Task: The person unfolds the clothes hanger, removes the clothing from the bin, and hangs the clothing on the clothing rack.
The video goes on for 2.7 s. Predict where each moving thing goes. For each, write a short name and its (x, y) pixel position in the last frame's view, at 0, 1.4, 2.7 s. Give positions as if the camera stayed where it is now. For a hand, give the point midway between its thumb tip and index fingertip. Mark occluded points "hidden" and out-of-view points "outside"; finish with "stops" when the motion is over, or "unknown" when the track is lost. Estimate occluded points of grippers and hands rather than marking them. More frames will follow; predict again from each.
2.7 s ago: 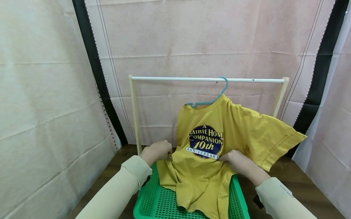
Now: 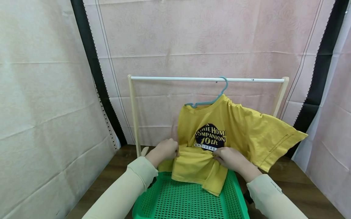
left hand: (176, 157) (181, 163) (180, 144)
right hand: (212, 159) (212, 165) (218, 147)

